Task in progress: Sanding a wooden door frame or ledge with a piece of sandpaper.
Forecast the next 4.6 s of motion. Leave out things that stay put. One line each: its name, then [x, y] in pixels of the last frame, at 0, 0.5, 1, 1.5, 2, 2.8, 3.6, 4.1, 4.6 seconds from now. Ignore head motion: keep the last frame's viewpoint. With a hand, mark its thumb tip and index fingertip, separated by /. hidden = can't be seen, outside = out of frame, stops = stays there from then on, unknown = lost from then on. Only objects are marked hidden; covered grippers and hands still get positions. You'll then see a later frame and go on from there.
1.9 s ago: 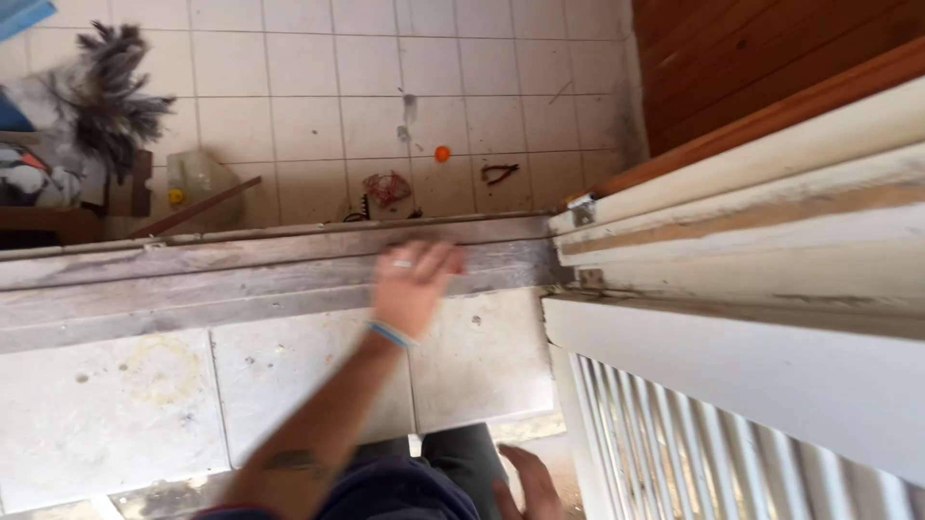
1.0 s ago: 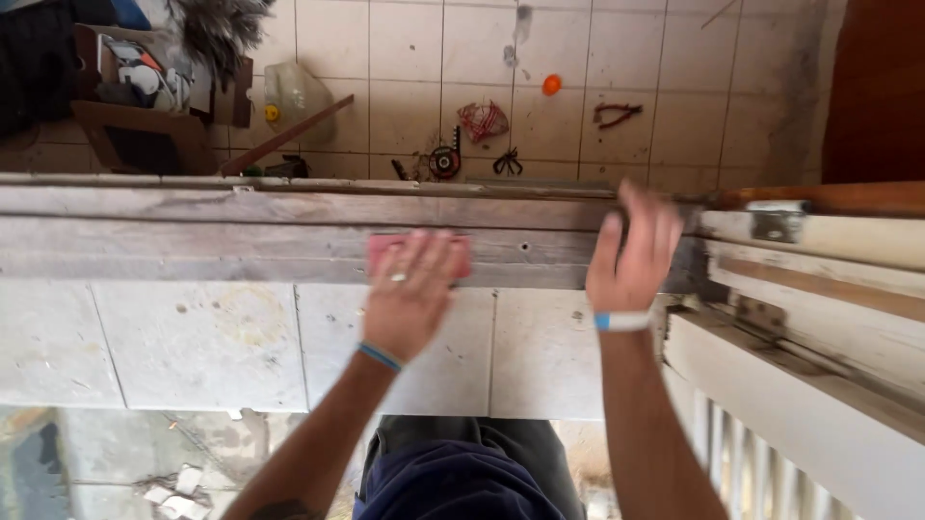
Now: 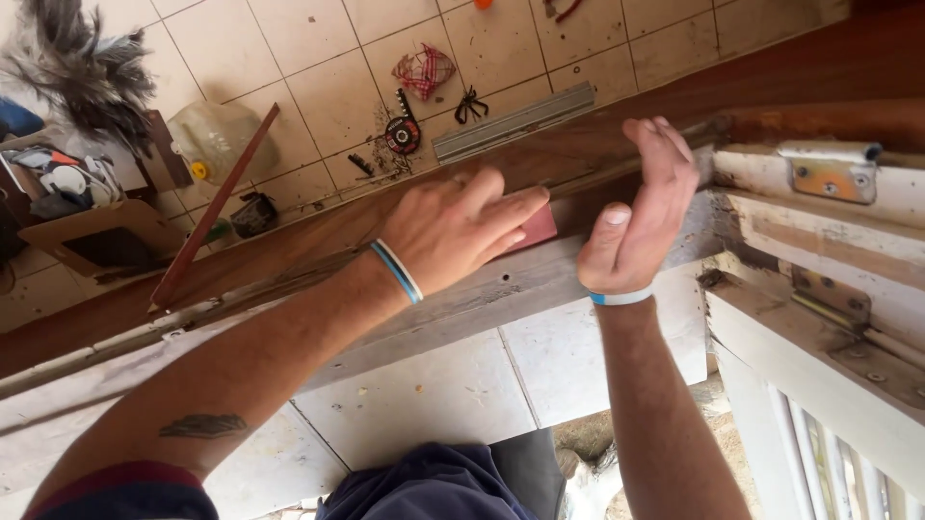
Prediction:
red piece of sandpaper: [530, 227] [508, 222] [547, 205] [568, 191] [657, 154] [660, 139] [670, 135] [658, 138] [639, 153]
left hand: [521, 227]/[545, 194] [492, 251]/[522, 242] [500, 318]/[552, 229] [525, 284]/[580, 218] [606, 259]/[662, 179] [635, 237]/[686, 166] [638, 252]/[691, 167] [628, 261]/[684, 169] [615, 266]/[667, 175]
right hand: [614, 213]/[634, 120] [605, 340]/[639, 300] [587, 340]/[643, 304] [586, 339]/[640, 300] [588, 337]/[642, 302] [596, 331]/[650, 295] [591, 333]/[648, 295] [588, 334]/[651, 297] [582, 335]/[647, 293]

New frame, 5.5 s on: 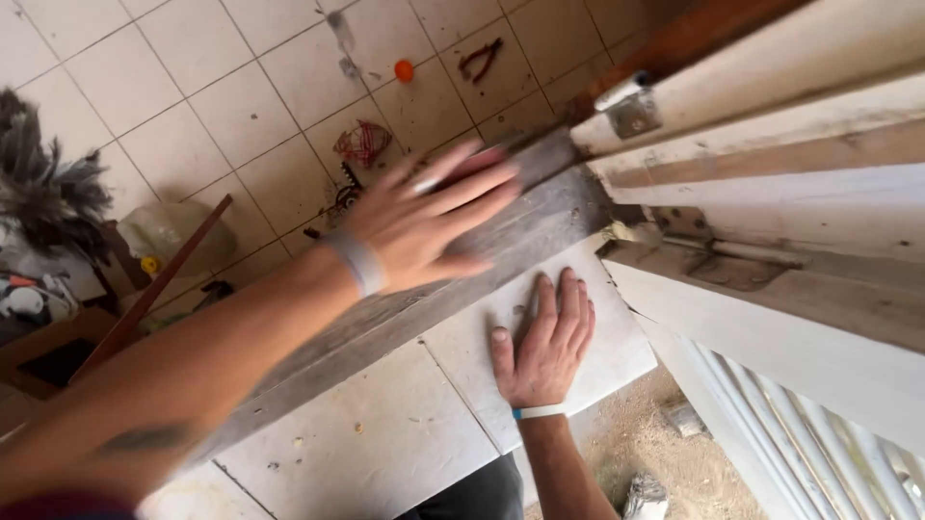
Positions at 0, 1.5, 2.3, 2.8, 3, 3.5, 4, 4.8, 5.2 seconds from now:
red piece of sandpaper: [477, 168] [406, 232] [457, 175] [509, 157] [417, 220] [414, 210] [450, 187] [417, 227] [400, 232]
left hand: [483, 271]/[507, 188] [394, 242]/[400, 188] [473, 193]/[420, 182] [513, 169]/[473, 147] [443, 211]/[406, 194] [428, 205]/[392, 190] [461, 192]/[437, 165] [437, 231]/[419, 168] [415, 241]/[406, 173]
right hand: [498, 325]/[546, 276] [491, 339]/[539, 283] [484, 328]/[533, 278] [483, 327]/[534, 279] [484, 329]/[535, 279] [483, 324]/[537, 273] [482, 323]/[534, 275] [480, 332]/[531, 285] [480, 330]/[532, 281]

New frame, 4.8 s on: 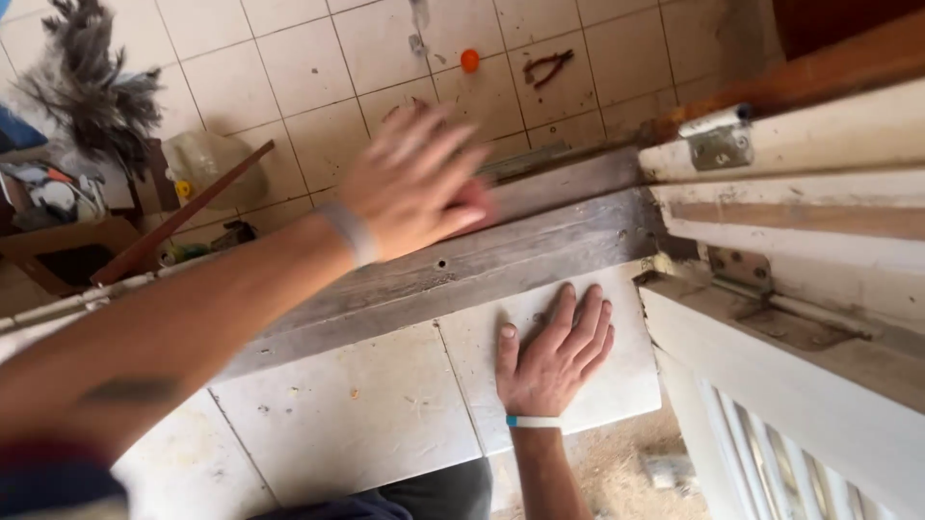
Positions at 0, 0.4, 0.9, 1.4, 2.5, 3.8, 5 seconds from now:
red piece of sandpaper: [467, 204] [448, 206] [516, 202] [566, 184] [518, 217] [241, 344] [399, 295]
left hand: [487, 212]/[482, 144] [463, 218]/[468, 146] [521, 213]/[531, 147] [559, 208]/[559, 148] [508, 250]/[530, 186] [249, 357]/[264, 295] [397, 302]/[414, 257]
right hand: [507, 325]/[568, 288] [507, 323]/[570, 284] [509, 327]/[578, 294] [515, 331]/[583, 295] [523, 349]/[584, 314] [513, 362]/[562, 323] [524, 367]/[577, 325]

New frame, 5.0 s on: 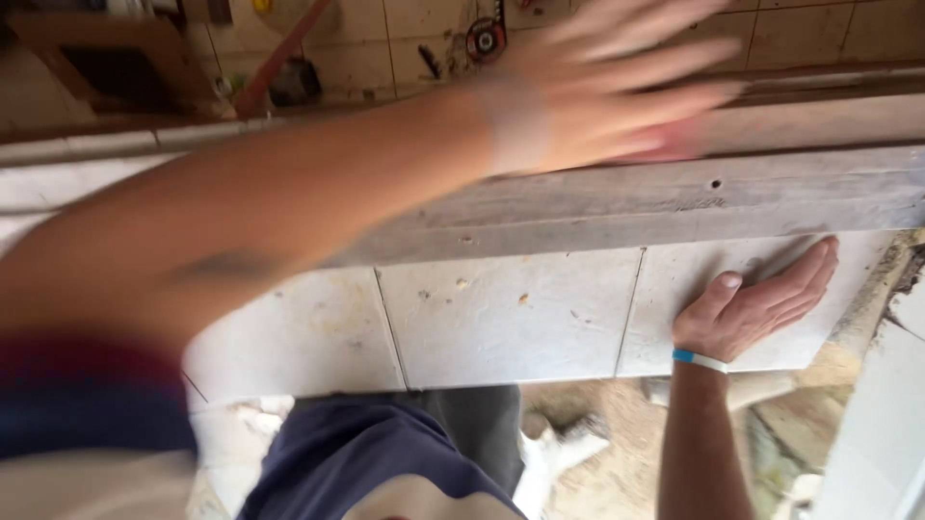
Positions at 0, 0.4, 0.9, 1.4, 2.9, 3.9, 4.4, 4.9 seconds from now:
red piece of sandpaper: [661, 142] [769, 132] [640, 140] [520, 164] [793, 129] outside [809, 125] [574, 134]
left hand: [651, 151]/[719, 89] [763, 136]/[848, 75] [631, 156]/[701, 102] [544, 158]/[591, 102] [772, 141]/[858, 69] outside [762, 131]/[824, 71] [577, 156]/[619, 93]
right hand: [736, 274]/[818, 242] [746, 275]/[833, 244] [725, 280]/[809, 249] [726, 282]/[814, 250] [713, 289]/[792, 246] [759, 277]/[845, 235] [748, 291]/[831, 245] [695, 289]/[783, 251]

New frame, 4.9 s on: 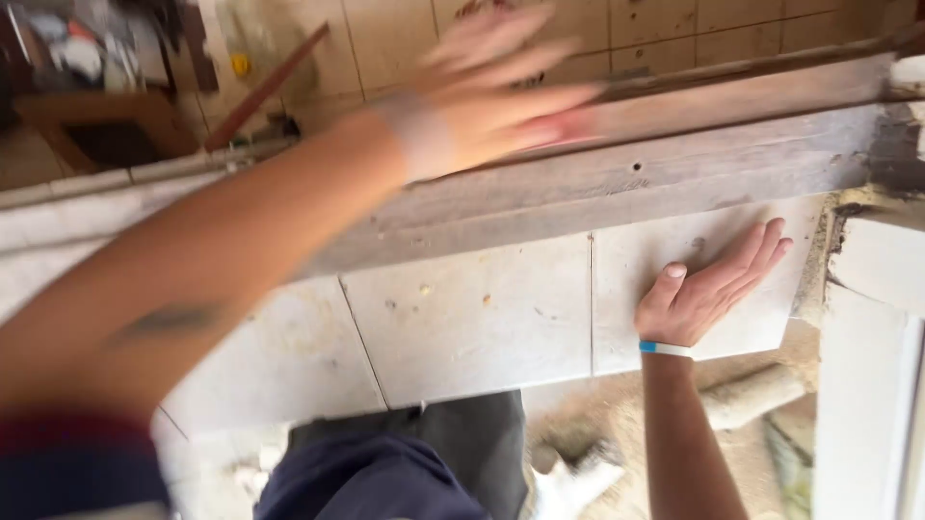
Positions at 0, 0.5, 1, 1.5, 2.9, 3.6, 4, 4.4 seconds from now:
red piece of sandpaper: [561, 127] [448, 163] [470, 146] [560, 134] [687, 114] [409, 162] [494, 127] [421, 128]
left hand: [564, 145]/[597, 89] [461, 159]/[504, 109] [470, 156]/[508, 105] [543, 149]/[594, 88] [650, 123]/[708, 70] [417, 167]/[457, 127] [474, 149]/[512, 73] [119, 293]/[46, 302]
right hand: [685, 267]/[762, 227] [671, 270]/[750, 231] [667, 272]/[749, 225] [669, 261]/[749, 215] [663, 258]/[751, 214] [660, 270]/[740, 220] [622, 233]/[694, 185] [439, 145]/[412, 83]

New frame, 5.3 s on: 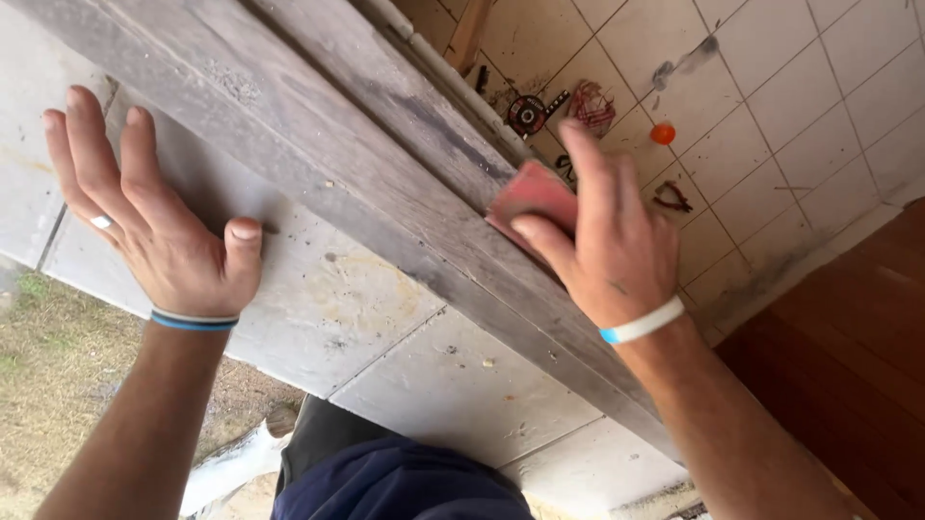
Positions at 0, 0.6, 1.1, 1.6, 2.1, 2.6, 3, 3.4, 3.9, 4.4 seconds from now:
red piece of sandpaper: [533, 208] [613, 275] [617, 296] [555, 225] [590, 256] [645, 324] [692, 375] [576, 288] [571, 271] [547, 243]
left hand: [250, 219]/[140, 112] [256, 223]/[138, 112] [256, 213]/[139, 105] [257, 207]/[150, 95] [241, 215]/[140, 99] [222, 209]/[113, 91] [223, 215]/[123, 102] [215, 220]/[123, 116] [209, 205]/[128, 103] [206, 211]/[125, 106]
right hand: [526, 226]/[579, 137] [588, 266]/[616, 194] [608, 284]/[645, 209] [555, 241]/[593, 160] [576, 245]/[612, 167] [634, 327]/[654, 263] [681, 373]/[690, 372] [561, 320]/[575, 287] [574, 250]/[597, 251] [533, 259]/[561, 181]

